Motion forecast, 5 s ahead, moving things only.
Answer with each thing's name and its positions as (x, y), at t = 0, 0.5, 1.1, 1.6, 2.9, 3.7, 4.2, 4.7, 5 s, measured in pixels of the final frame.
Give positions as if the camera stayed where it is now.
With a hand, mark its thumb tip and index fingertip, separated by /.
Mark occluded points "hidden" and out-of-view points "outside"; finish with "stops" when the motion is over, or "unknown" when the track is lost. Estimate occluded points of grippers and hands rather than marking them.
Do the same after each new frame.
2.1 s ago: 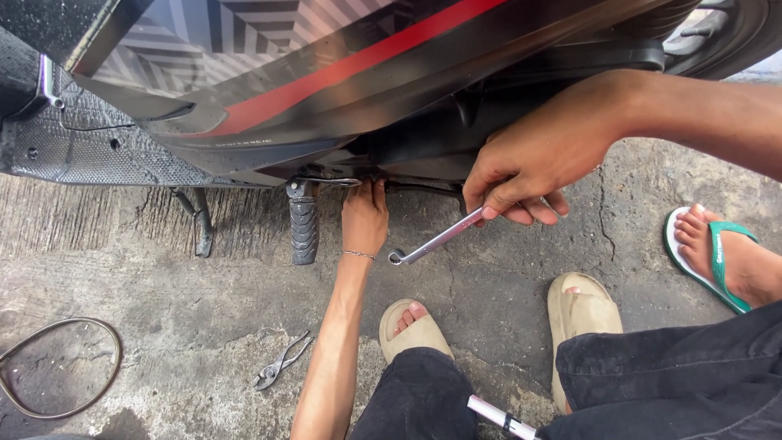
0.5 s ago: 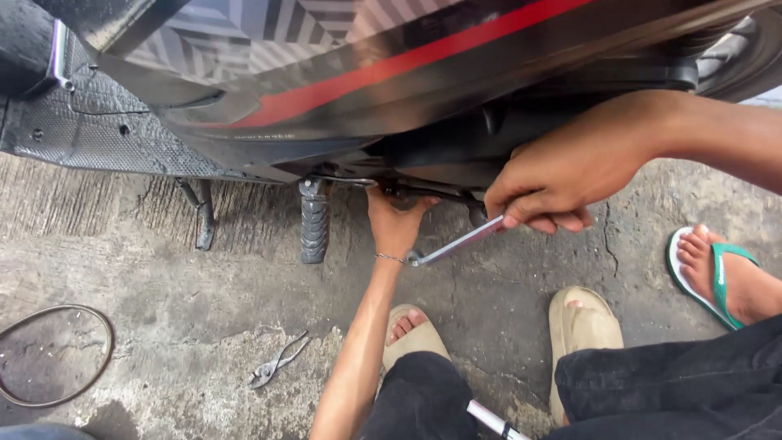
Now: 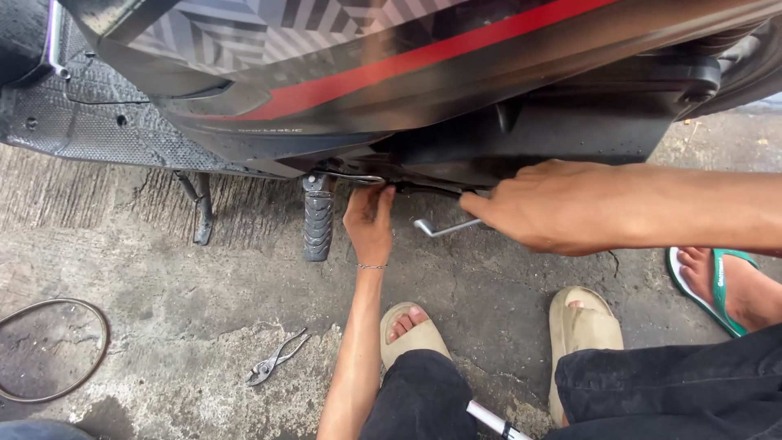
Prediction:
silver offset ring wrench: (477, 222) (453, 222) (403, 203) (409, 192) (405, 251) (376, 260) (357, 251) (352, 255) (343, 251)
left hand: (385, 188)/(382, 182) (398, 210)/(389, 193) (380, 189)/(376, 186) (385, 187)/(382, 187) (384, 204)/(386, 184) (383, 211)/(377, 183) (388, 206)/(381, 185) (387, 193)/(378, 186) (387, 195)/(377, 186)
right hand: (519, 227)/(496, 211) (458, 224)/(444, 233) (452, 230)/(424, 221) (443, 209)/(436, 207) (466, 337)/(423, 296) (460, 177)/(464, 165) (462, 183)/(460, 171) (484, 255)/(466, 243) (502, 235)/(490, 224)

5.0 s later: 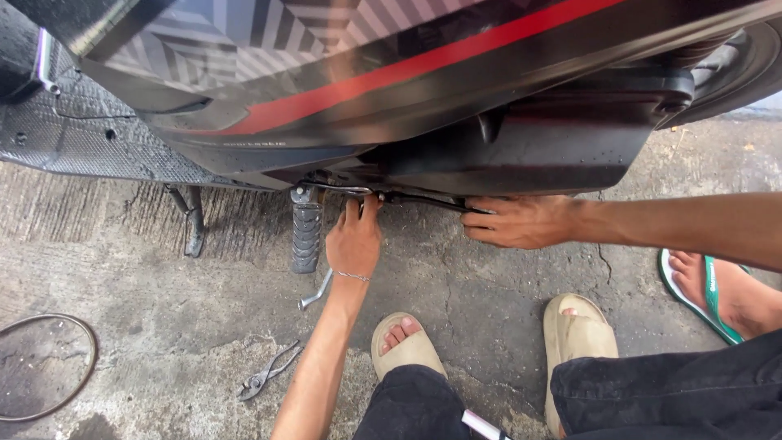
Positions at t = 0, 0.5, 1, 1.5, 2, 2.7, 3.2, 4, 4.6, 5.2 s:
silver offset ring wrench: (335, 260) (335, 245) (335, 230) hidden hidden (418, 281) (444, 227) (438, 224) (408, 199) (421, 204)
left hand: (378, 204)/(369, 195) (371, 202)/(369, 189) (367, 207)/(357, 198) (365, 206)/(355, 189) (356, 202)/(351, 188) (385, 251)/(397, 237) (354, 231)/(373, 210) (382, 263)/(372, 228) (380, 203)/(375, 195) (384, 201)/(376, 203)
right hand: (493, 242)/(481, 231) (492, 234)/(484, 231) (496, 235)/(496, 230) (504, 233)/(491, 221) (508, 234)/(492, 224) (453, 325)/(436, 281) (499, 222)/(457, 221) (499, 204)/(479, 216) (453, 211)/(447, 188) (465, 226)/(464, 209)

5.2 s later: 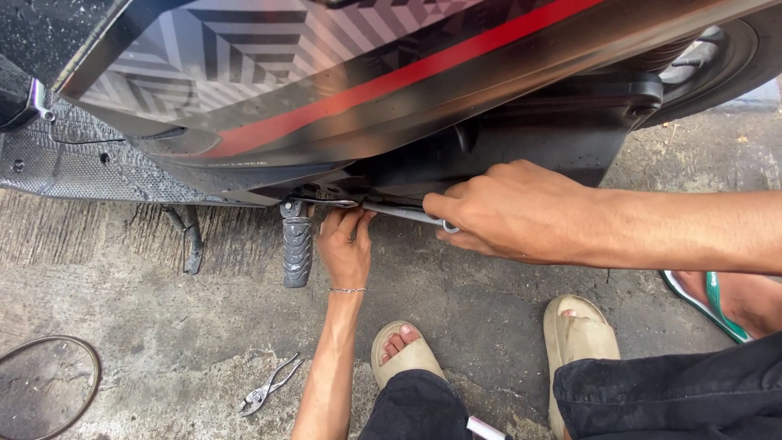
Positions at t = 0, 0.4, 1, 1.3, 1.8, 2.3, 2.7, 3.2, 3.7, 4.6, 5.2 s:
silver offset ring wrench: (408, 214) (405, 219) (390, 269) (390, 273) (374, 285) (368, 288) (356, 281) (341, 273) (325, 264) (336, 243) (334, 247)
left hand: (374, 212)/(366, 214) (373, 215)/(368, 211) (371, 221)/(376, 223) (376, 225)/(373, 204) (369, 234)/(368, 208) (362, 235)/(357, 217) (364, 232)/(358, 212) (368, 218)/(365, 209) stops
right hand: (448, 235)/(447, 218) (448, 249)/(455, 229) (429, 334)/(409, 310) (454, 337)/(392, 286) (459, 325)/(435, 293) (525, 259)/(545, 254) (510, 251)/(537, 241) (503, 246)/(536, 246) (502, 247)/(536, 246) (503, 252)/(538, 251) (501, 238)/(546, 240)

